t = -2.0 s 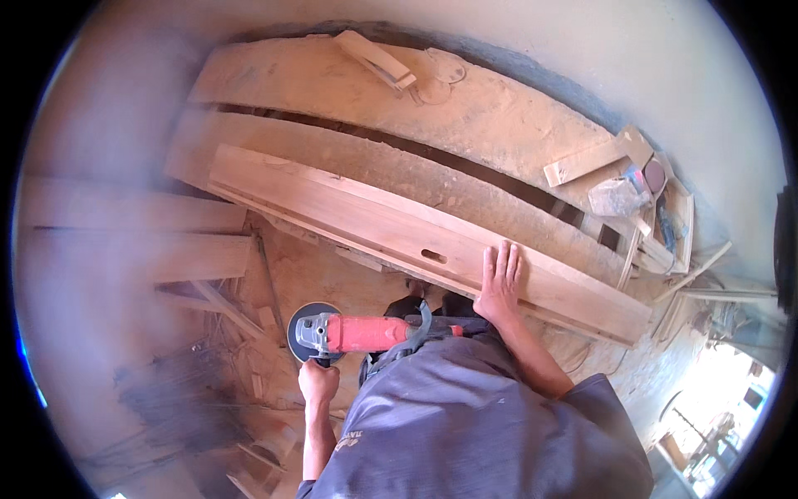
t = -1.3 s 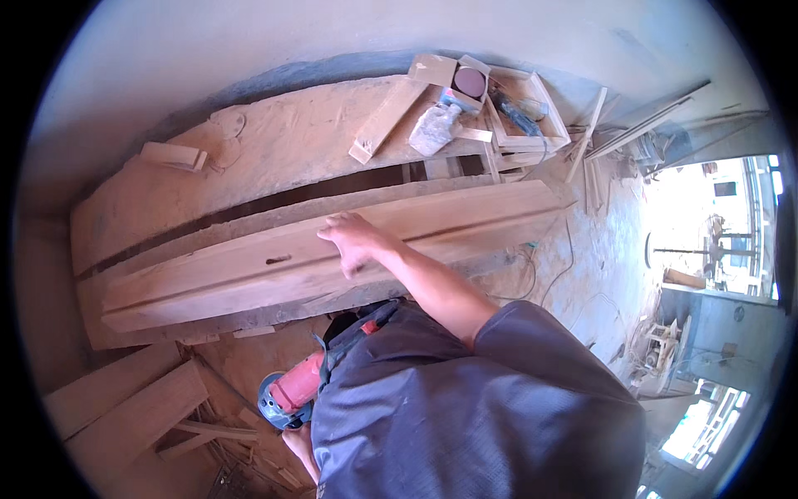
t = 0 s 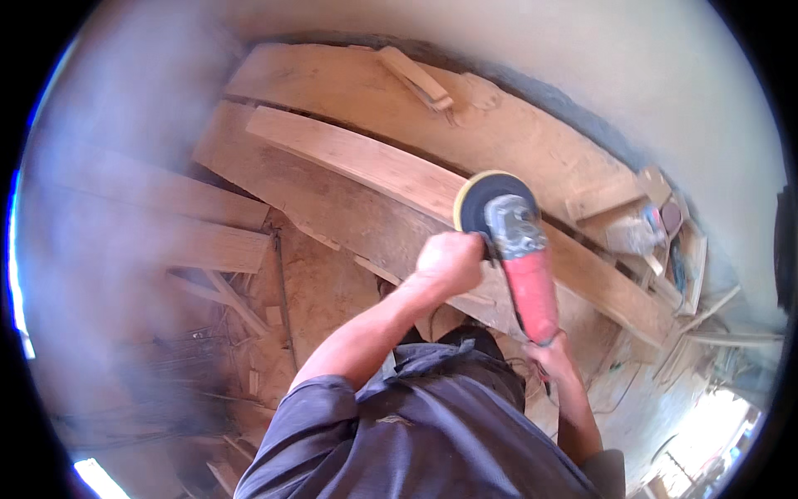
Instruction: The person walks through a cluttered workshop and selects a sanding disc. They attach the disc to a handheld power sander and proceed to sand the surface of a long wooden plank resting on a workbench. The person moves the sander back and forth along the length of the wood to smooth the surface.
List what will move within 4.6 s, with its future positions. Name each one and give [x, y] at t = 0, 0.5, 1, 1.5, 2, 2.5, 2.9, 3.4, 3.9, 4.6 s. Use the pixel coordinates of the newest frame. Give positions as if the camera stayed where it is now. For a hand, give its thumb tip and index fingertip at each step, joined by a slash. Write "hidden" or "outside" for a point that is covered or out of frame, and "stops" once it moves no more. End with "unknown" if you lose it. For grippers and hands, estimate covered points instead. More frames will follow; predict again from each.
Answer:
red handheld power sander: [524, 262] [383, 172] [283, 137] [273, 149] [356, 223] [258, 105] [189, 87] [179, 94] [179, 108] [167, 132]
left hand: [469, 261]/[469, 256] [336, 182]/[338, 180] [258, 146]/[256, 145] [249, 143]/[248, 141] [320, 174]/[330, 179] [235, 107]/[242, 108] [173, 100]/[177, 100] [165, 108]/[169, 109] [168, 111]/[169, 109] [173, 105]/[180, 108]
right hand: [524, 347]/[529, 340] [410, 258]/[418, 255] [297, 194]/[306, 193] [261, 222]/[275, 230] [295, 345]/[306, 351] [224, 207]/[226, 214] [183, 132]/[188, 131] [164, 150]/[166, 149] [154, 159]/[164, 160] [132, 225]/[140, 228]

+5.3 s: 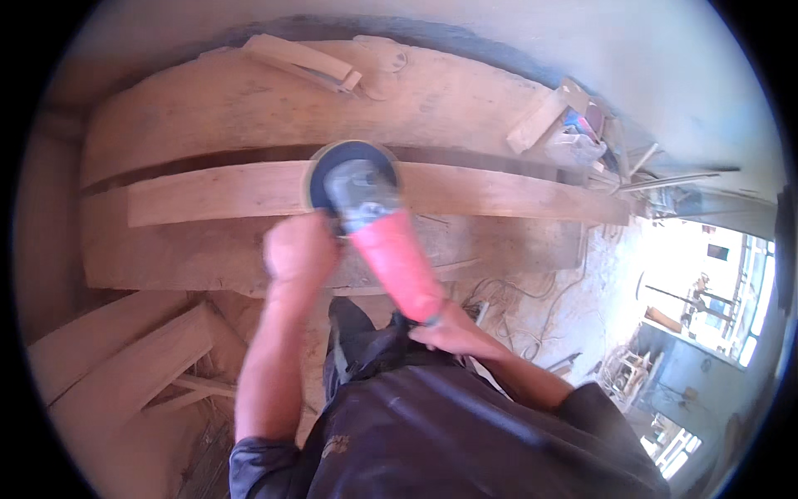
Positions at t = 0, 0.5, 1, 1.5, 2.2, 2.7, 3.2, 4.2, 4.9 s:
red handheld power sander: [380, 237] [295, 234] [531, 250] [562, 245] [498, 242] [525, 243] [570, 244] [610, 241] [620, 246]
left hand: [325, 235]/[320, 234] [244, 246]/[236, 246] [500, 240]/[491, 236] [536, 229]/[530, 226] [461, 247]/[454, 244] [497, 256]/[489, 257] [543, 253]/[539, 250] [601, 225]/[596, 222] [611, 228]/[607, 223]
right hand: [413, 332]/[417, 325] [361, 321]/[373, 319] [531, 328]/[532, 328] [550, 318]/[551, 315] [530, 313]/[525, 306] [563, 300]/[554, 287] [586, 300]/[577, 288] [603, 299]/[601, 300] [604, 297]/[604, 301]

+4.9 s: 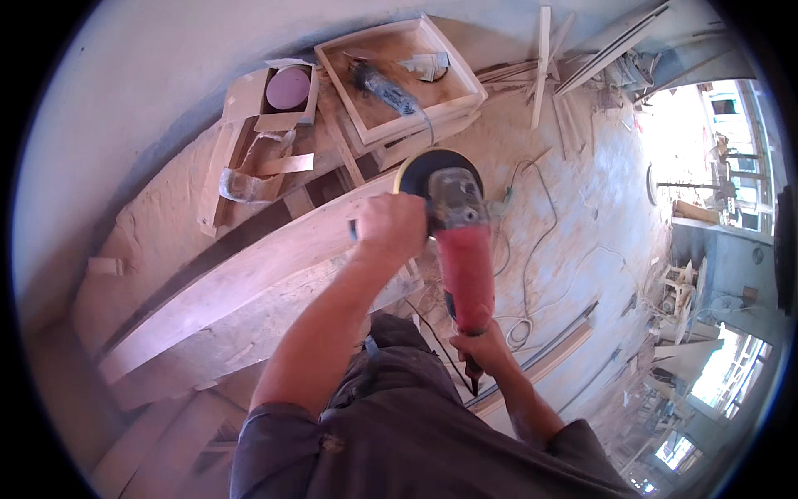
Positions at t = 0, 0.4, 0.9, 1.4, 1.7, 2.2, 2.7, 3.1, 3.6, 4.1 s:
red handheld power sander: [463, 242] [432, 249] [442, 260] [454, 232] [389, 259] [230, 333] [282, 317] [437, 268] [390, 299] [466, 269]
left hand: [407, 232]/[400, 224] [380, 239]/[375, 235] [392, 242]/[389, 241] [395, 219]/[394, 217] [327, 259]/[326, 253] [205, 348]/[200, 342] [247, 337]/[242, 333] [382, 281]/[376, 274] [364, 313]/[349, 310] [413, 274]/[409, 269]
right hand: [453, 341]/[459, 345] [443, 345]/[449, 345] [445, 351]/[452, 353] [453, 327]/[462, 331] [407, 355]/[416, 355] [290, 387]/[289, 372] [351, 377]/[349, 353] [467, 356]/[471, 350] [459, 354]/[463, 336] [493, 347]/[492, 332]

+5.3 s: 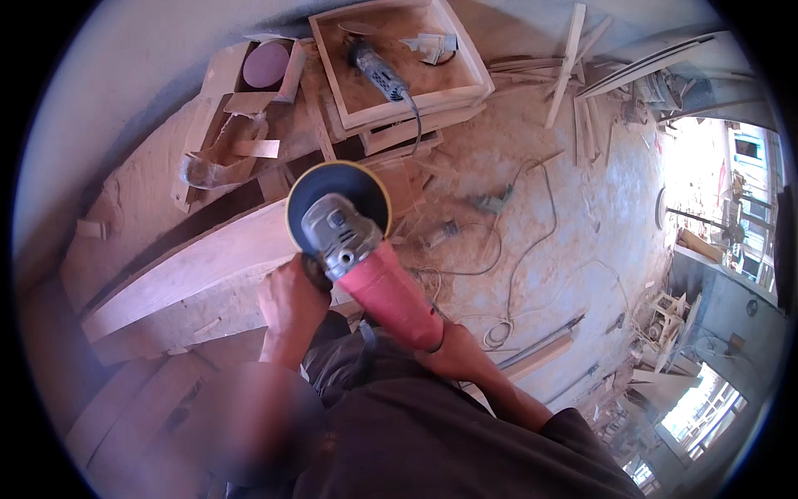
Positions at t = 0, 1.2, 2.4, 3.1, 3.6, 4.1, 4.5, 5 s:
red handheld power sander: [369, 272] [388, 262] [236, 296] [252, 307] [439, 290] [364, 312] [465, 304] [415, 298]
left hand: [325, 277]/[316, 266] [334, 263]/[325, 255] [201, 310]/[197, 305] [219, 323]/[213, 318] [371, 295]/[365, 284] [330, 325]/[315, 318] [397, 312]/[392, 300] [364, 303]/[355, 298]
right hand: [422, 349]/[430, 333] [425, 349]/[433, 336] [294, 369]/[299, 349] [318, 371]/[323, 346] [446, 376]/[455, 373] [420, 373]/[431, 356] [466, 382]/[474, 380] [439, 376]/[445, 355]

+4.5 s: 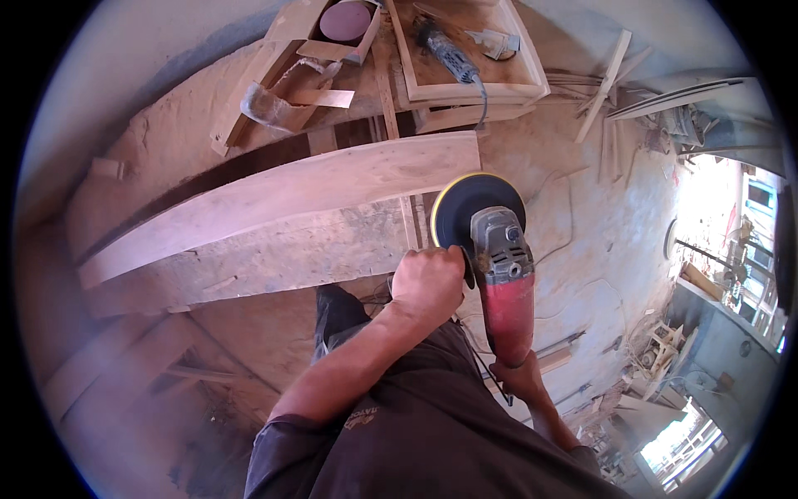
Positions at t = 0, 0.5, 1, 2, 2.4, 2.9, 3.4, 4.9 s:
red handheld power sander: [507, 284] [461, 271] [518, 264] [208, 246] [201, 257] [400, 235] [272, 257] [247, 291]
left hand: [445, 282]/[443, 268] [416, 266]/[408, 260] [464, 249]/[463, 240] [178, 259]/[176, 258] [175, 269]/[171, 267] [336, 228]/[339, 229] [224, 259]/[227, 254] [211, 303]/[207, 298]
right hand: [493, 366]/[500, 366] [470, 356]/[475, 337] [487, 354]/[493, 357] [255, 324]/[263, 298] [250, 328]/[257, 306] [406, 344]/[415, 339] [305, 355]/[314, 353] [295, 371]/[305, 349]

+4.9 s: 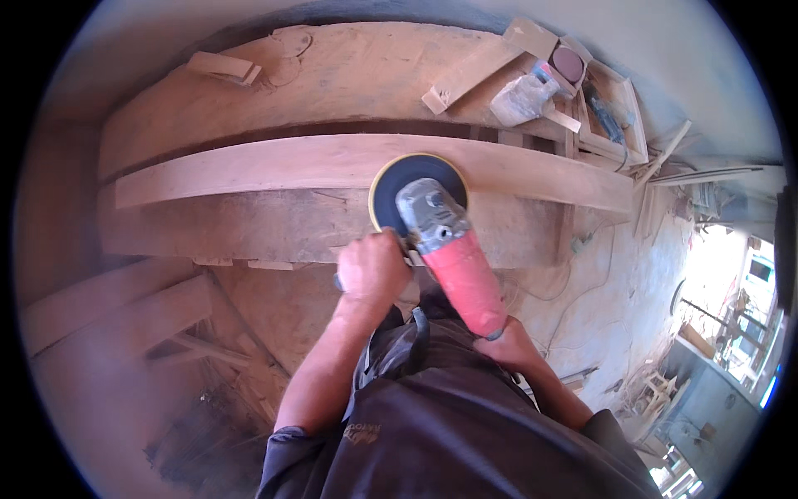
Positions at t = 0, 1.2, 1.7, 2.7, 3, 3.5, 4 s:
red handheld power sander: [450, 252] [575, 252] [423, 231] [390, 216] [555, 254] [453, 201] [187, 196]
left hand: [397, 257]/[388, 250] [538, 239]/[536, 233] [364, 224]/[362, 221] [340, 203]/[338, 195] [525, 221]/[521, 220] [397, 172]/[398, 168] [166, 203]/[164, 198]
right hand: [479, 343]/[481, 323] [550, 338]/[553, 342] [437, 329]/[439, 312] [390, 324]/[399, 314] [509, 338]/[514, 338] [422, 306]/[432, 306] [217, 273]/[228, 272]

